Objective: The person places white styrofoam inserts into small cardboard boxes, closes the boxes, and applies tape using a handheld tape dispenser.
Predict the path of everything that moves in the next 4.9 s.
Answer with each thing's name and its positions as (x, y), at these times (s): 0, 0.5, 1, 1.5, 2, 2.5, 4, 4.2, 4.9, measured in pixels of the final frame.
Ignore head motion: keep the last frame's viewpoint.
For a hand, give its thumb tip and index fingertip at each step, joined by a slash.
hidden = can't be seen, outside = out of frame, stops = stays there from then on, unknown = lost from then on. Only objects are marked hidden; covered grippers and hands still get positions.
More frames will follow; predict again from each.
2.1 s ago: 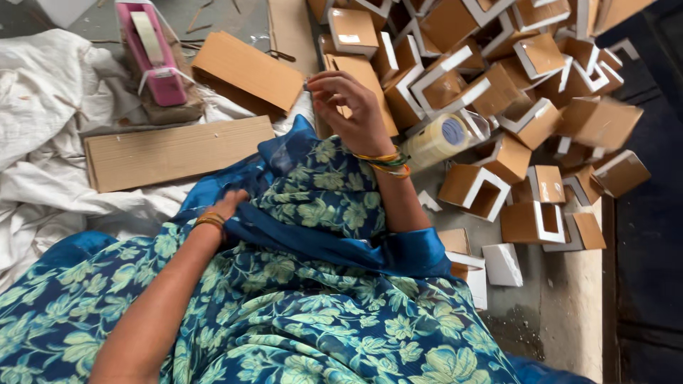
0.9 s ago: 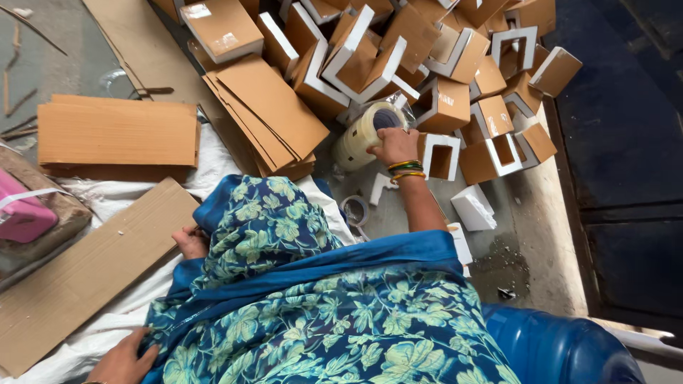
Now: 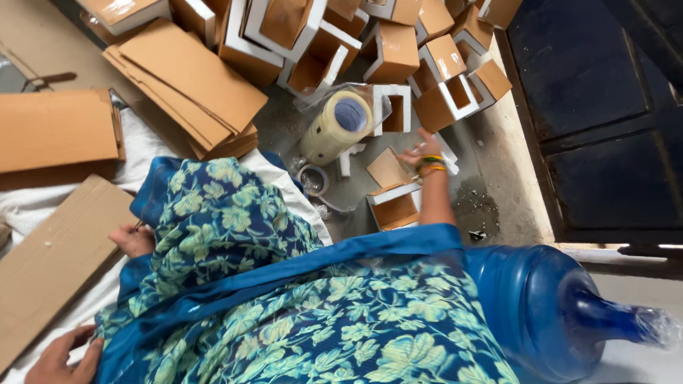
cardboard-covered styrofoam box: (396, 208) (396, 208) (416, 206) outside outside outside hidden hidden hidden
cardboard-covered styrofoam box: (391, 109) (376, 104) (373, 122) (373, 122) (373, 122) (373, 122) hidden hidden hidden
dark blue door panel: (653, 37) (653, 37) (653, 37) (653, 37) outside outside hidden hidden hidden
left hand: (102, 340)/(93, 328) (102, 346)/(90, 334) (106, 346)/(97, 330) (312, 263)/(314, 227) (103, 225)/(103, 226) (83, 233)/(77, 239) outside outside outside
right hand: (421, 130)/(421, 130) (381, 164)/(368, 136) (431, 177)/(432, 171) outside outside outside outside outside (9, 271)/outside

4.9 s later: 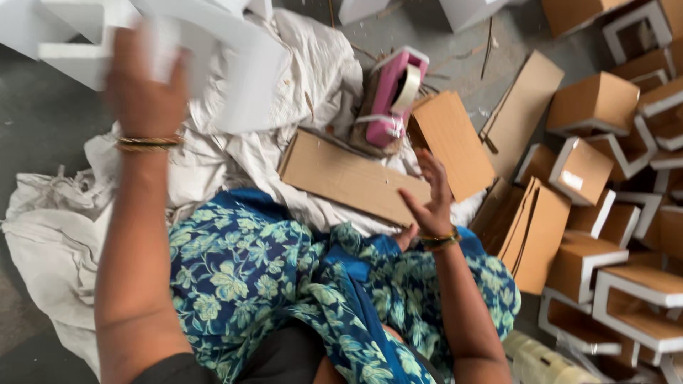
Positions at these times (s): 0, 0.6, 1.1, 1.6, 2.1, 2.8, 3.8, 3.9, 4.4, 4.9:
white U-shaped styrofoam insert: (213, 64) (386, 204) (382, 190) (385, 184) (393, 171) (353, 193) (356, 171) (356, 172) (355, 179) (403, 232)
long tan cardboard strip: (354, 179) (342, 173) (348, 177) (350, 176) (350, 176) (350, 176) (350, 176) (350, 176) (350, 176) (368, 196)
short orange-brown cardboard sheet: (454, 144) (454, 144) (454, 144) (454, 144) (453, 129) (372, 173) (375, 168) (376, 168) (365, 180) (399, 215)
left hand: (185, 60)/(145, 18) (307, 151)/(291, 143) (315, 163)/(308, 154) (372, 189)/(356, 146) (350, 173)/(355, 131) (336, 168)/(350, 143) (342, 174)/(328, 131) (343, 171)/(329, 128) (347, 174)/(335, 131) (365, 185)/(387, 146)
right hand: (399, 190)/(425, 155) (397, 207)/(424, 182) (398, 191)/(417, 167) (377, 183)/(396, 161) (425, 154)/(467, 119) (374, 212)/(373, 162) (341, 200)/(338, 168) (348, 198)/(347, 172) (365, 193)/(378, 192) (423, 144)/(415, 141)

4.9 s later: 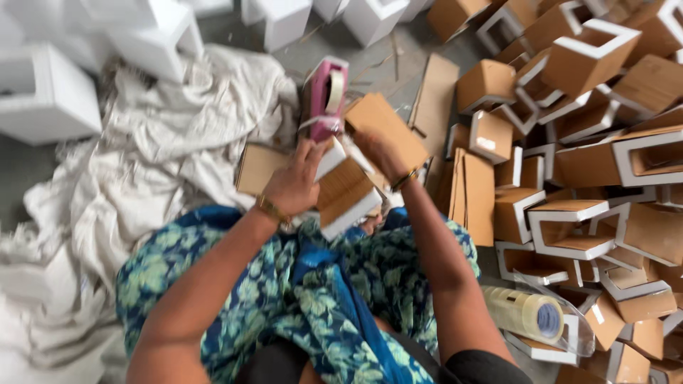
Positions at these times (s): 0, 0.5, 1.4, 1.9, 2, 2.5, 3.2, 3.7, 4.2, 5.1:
white U-shaped styrofoam insert: (344, 190) (313, 193) (321, 192) (320, 190) (320, 189) (320, 191) (315, 183) (315, 184) (315, 183) (316, 195)
long tan cardboard strip: (323, 197) (304, 231) (311, 231) (311, 232) (311, 231) (312, 233) (305, 226) (306, 225) (306, 225) (304, 237)
short orange-brown cardboard sheet: (344, 189) (318, 195) (320, 194) (321, 195) (320, 194) (322, 194) (318, 187) (318, 184) (319, 187) (319, 199)
left hand: (315, 181)/(324, 142) (317, 167)/(331, 162) (310, 161)/(312, 150) (309, 158)/(314, 159) (309, 158)/(314, 159) (318, 169)/(316, 162) (319, 173)/(318, 155) (317, 166)/(321, 157) (322, 174)/(318, 155) (320, 181)/(320, 165)
right hand: (359, 144)/(353, 145) (347, 210)/(348, 208) (343, 180)/(350, 156) (343, 180)/(349, 180) (342, 178)/(348, 178) (335, 177)/(334, 159) (331, 169)/(330, 154) (336, 123)/(335, 126) (339, 187)/(336, 189) (334, 160)/(333, 162)

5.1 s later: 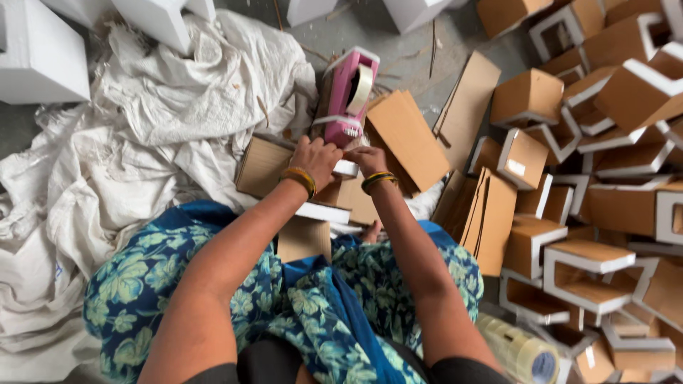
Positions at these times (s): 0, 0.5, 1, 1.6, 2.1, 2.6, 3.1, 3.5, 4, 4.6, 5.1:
white U-shaped styrofoam insert: (326, 192) (328, 192) (328, 188) (335, 182) (338, 192) stops
long tan cardboard strip: (305, 229) (307, 229) (309, 228) (313, 225) (324, 231) (324, 232) (326, 231) (328, 231) (324, 231) (326, 231) (322, 226)
short orange-brown cardboard sheet: (328, 193) (329, 193) (330, 188) (335, 181) (337, 193) (341, 192) (339, 192) (346, 191) (337, 192) stops
left hand: (332, 177)/(335, 160) (328, 161)/(333, 157) (323, 165)/(332, 156) (321, 179)/(312, 137) (317, 180)/(317, 153) (308, 163)/(314, 142) (345, 131)/(339, 133) (328, 187)/(314, 157) (316, 173)/(316, 141) (337, 152)/(322, 148) (312, 155)/(306, 142)
right hand: (350, 149)/(348, 150) (359, 181)/(352, 158) (342, 180)/(345, 166) (351, 176)/(355, 156) (356, 181)/(356, 162) (350, 179)/(344, 156) (347, 178)/(344, 157) (353, 177)/(347, 156) stops

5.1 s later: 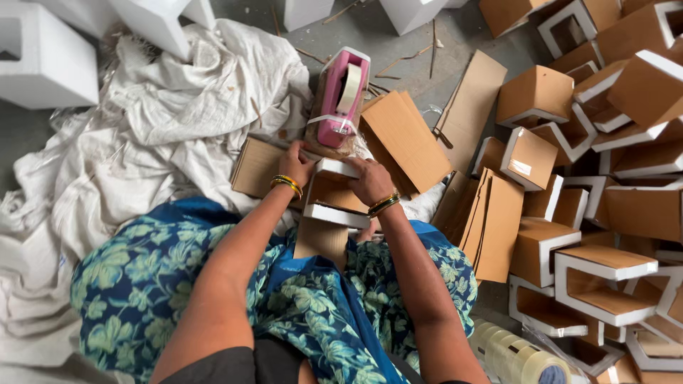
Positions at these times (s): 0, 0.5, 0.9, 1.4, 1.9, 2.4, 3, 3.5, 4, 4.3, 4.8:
white U-shaped styrofoam insert: (336, 193) (341, 196) (343, 213) (368, 163) (338, 184) (340, 199) (340, 190) stops
long tan cardboard strip: (322, 229) (318, 233) (306, 243) (335, 119) (327, 112) (345, 147) (340, 157) (344, 153) (344, 157) stops
short orange-brown cardboard sheet: (337, 193) (337, 194) (363, 187) (396, 177) (337, 206) (334, 206) (336, 190) (338, 191) (340, 193) (343, 200) (341, 192)
left hand: (313, 161)/(308, 149) (327, 171)/(321, 151) (354, 178)/(362, 150) (251, 85)/(247, 57) (312, 158)/(312, 140) (329, 184)/(322, 140) (330, 179)/(324, 157) (330, 181)/(323, 156) (334, 154)/(331, 154) (337, 162)/(332, 162) (347, 113)/(338, 121)
right hand: (351, 182)/(342, 160) (355, 182)/(362, 161) (358, 199)/(365, 147) (398, 161)/(405, 136) (360, 175)/(354, 161) (363, 164)/(354, 146) (353, 174)/(353, 155) (352, 179)/(354, 150) (348, 179)/(348, 159) (345, 183)/(344, 160) (345, 177)/(346, 158)

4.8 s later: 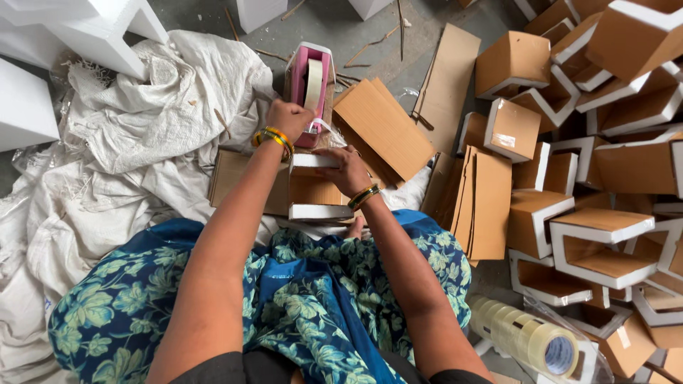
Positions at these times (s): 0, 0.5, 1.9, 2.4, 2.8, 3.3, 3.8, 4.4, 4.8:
white U-shaped styrofoam insert: (318, 188) (320, 187) (319, 191) (323, 193) (303, 185) (305, 189) (307, 195) (304, 189) (303, 195)
long tan cardboard strip: (316, 154) (320, 149) (316, 157) (317, 158) (299, 152) (303, 156) (308, 162) (307, 156) (302, 160)
short orange-brown cardboard sheet: (317, 188) (323, 189) (318, 192) (320, 193) (306, 189) (306, 190) (307, 195) (307, 190) (305, 197)
left hand: (313, 106)/(307, 115) (308, 175)/(298, 157) (311, 152)/(305, 154) (295, 160)/(289, 147) (301, 177)/(304, 129) (302, 159)/(307, 152) (300, 163)/(311, 152) (315, 172)/(307, 156) (311, 174)/(308, 158)
right hand: (319, 172)/(317, 152) (322, 170)/(321, 150) (323, 180)/(319, 160) (329, 178)/(322, 158) (300, 170)/(301, 148) (324, 112)/(324, 115) (333, 179)/(334, 183) (338, 172)/(333, 170) (335, 140)/(333, 138)

